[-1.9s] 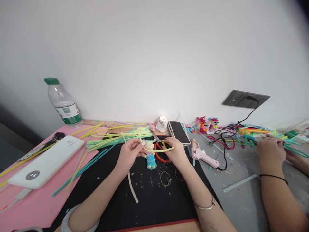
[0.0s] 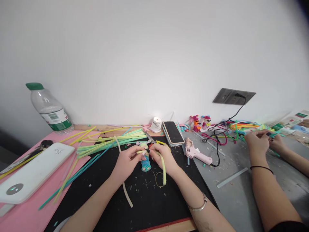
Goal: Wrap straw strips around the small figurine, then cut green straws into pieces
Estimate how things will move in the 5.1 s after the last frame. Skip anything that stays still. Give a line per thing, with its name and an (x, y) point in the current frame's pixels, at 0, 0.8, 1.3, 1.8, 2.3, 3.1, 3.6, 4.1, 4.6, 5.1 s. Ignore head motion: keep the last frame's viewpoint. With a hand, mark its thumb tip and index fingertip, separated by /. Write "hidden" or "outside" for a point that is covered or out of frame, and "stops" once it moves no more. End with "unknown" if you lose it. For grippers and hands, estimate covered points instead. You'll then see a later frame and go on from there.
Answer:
right hand: (149, 151)/(151, 157) (151, 149)/(145, 149) (148, 151)/(145, 153) (148, 153)/(146, 153) (146, 152)/(147, 154) (146, 152)/(146, 152) (147, 153)/(146, 155) (147, 153)/(146, 157) (147, 153)/(147, 157) (151, 151)/(152, 157)

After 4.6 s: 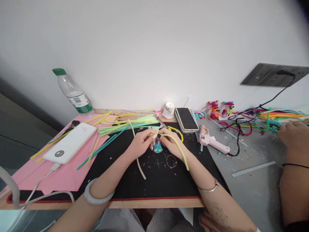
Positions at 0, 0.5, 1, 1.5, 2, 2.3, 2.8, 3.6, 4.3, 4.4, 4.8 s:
light yellow-green pipe cleaner: (163, 135) (164, 135) (163, 134) (160, 138) (155, 141) (155, 131) (159, 130) (158, 131) (156, 132) (157, 131) (157, 130)
left hand: (157, 135)/(157, 140) (158, 140)/(160, 137) (154, 136)/(156, 136) (151, 132)/(152, 131) (153, 133)/(153, 132) (155, 132)/(154, 131) (153, 131)/(154, 129) (156, 133)/(157, 130) (157, 134)/(157, 134) stops
right hand: (159, 136)/(159, 140) (163, 134)/(164, 140) (161, 135)/(160, 133) (162, 140)/(157, 137) (157, 144)/(157, 146) (158, 137)/(160, 137) (172, 126)/(162, 128) (165, 133)/(168, 127) (159, 138)/(163, 139) (159, 139)/(162, 139) (159, 138)/(161, 135)

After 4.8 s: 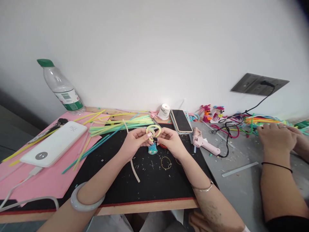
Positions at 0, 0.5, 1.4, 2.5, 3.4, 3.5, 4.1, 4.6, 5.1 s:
light yellow-green pipe cleaner: (154, 131) (152, 132) (147, 130) (156, 137) (159, 135) (159, 134) (160, 135) (159, 135) (159, 137)
left hand: (153, 134)/(152, 134) (152, 134)/(152, 133) (140, 124)/(143, 131) (155, 140)/(151, 135) (156, 141)/(155, 135) (156, 141)/(155, 135) (157, 141)/(156, 134) (154, 138)/(155, 136) (155, 137)/(157, 134)
right hand: (156, 140)/(157, 136) (156, 141)/(156, 132) (164, 131)/(161, 130) (159, 134)/(159, 136) (163, 129)/(164, 132) (163, 129)/(164, 132) (164, 129)/(165, 132) (172, 124)/(168, 121) (171, 124)/(166, 122)

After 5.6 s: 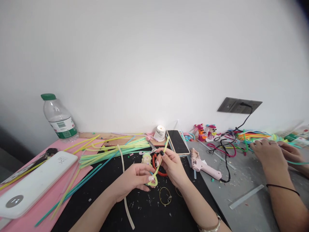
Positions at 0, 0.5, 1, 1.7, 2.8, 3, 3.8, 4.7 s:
light yellow-green pipe cleaner: (154, 175) (153, 171) (153, 173) (148, 165) (148, 164) (148, 165) (149, 163) (151, 170)
left hand: (155, 178)/(156, 172) (154, 174)/(152, 176) (153, 175)/(152, 176) (145, 160)/(145, 160) (147, 162)/(146, 161) (148, 163)/(147, 161) (147, 161)/(145, 160) (152, 168)/(150, 165)
right hand: (161, 153)/(157, 150) (163, 151)/(159, 149) (173, 144)/(169, 141) (170, 147)/(160, 154) (154, 162)/(158, 166) (153, 164)/(157, 166) (155, 157)/(156, 161) (155, 160)/(156, 161)

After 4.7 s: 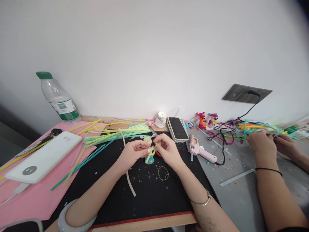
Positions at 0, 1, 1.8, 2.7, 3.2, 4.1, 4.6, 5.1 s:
light yellow-green pipe cleaner: (151, 151) (143, 143) (145, 142) (144, 139) (147, 144) (147, 144) (147, 145) (148, 148)
left hand: (152, 150)/(151, 147) (150, 147)/(148, 136) (147, 146)/(148, 136) (141, 140)/(136, 135) (147, 144)/(142, 143) (147, 144)/(148, 138) (147, 145)/(146, 142) (150, 148)/(145, 150)
right hand: (155, 143)/(156, 144) (154, 147)/(145, 146) (155, 148)/(149, 147) (162, 145)/(156, 143) (155, 149)/(151, 149) (154, 148)/(153, 152) (154, 148)/(152, 152) (156, 146)/(154, 150)

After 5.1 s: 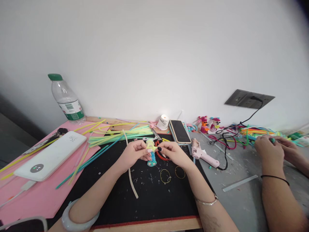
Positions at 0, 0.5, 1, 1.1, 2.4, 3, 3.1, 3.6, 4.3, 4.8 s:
left hand: (153, 150)/(148, 152) (152, 148)/(152, 149) (151, 147)/(149, 148) (150, 147)/(149, 148) (153, 147)/(148, 154) (155, 150)/(148, 155) (154, 149)/(148, 154) (155, 150)/(151, 150) (154, 150)/(154, 148) (153, 148)/(153, 151)
right hand: (159, 148)/(157, 152) (159, 149)/(156, 152) (159, 150)/(157, 152) (159, 150)/(157, 153) (154, 149)/(159, 156) (154, 150)/(159, 156) (155, 149)/(157, 155) (157, 149)/(158, 155) (161, 148)/(158, 147) (168, 150)/(158, 143)

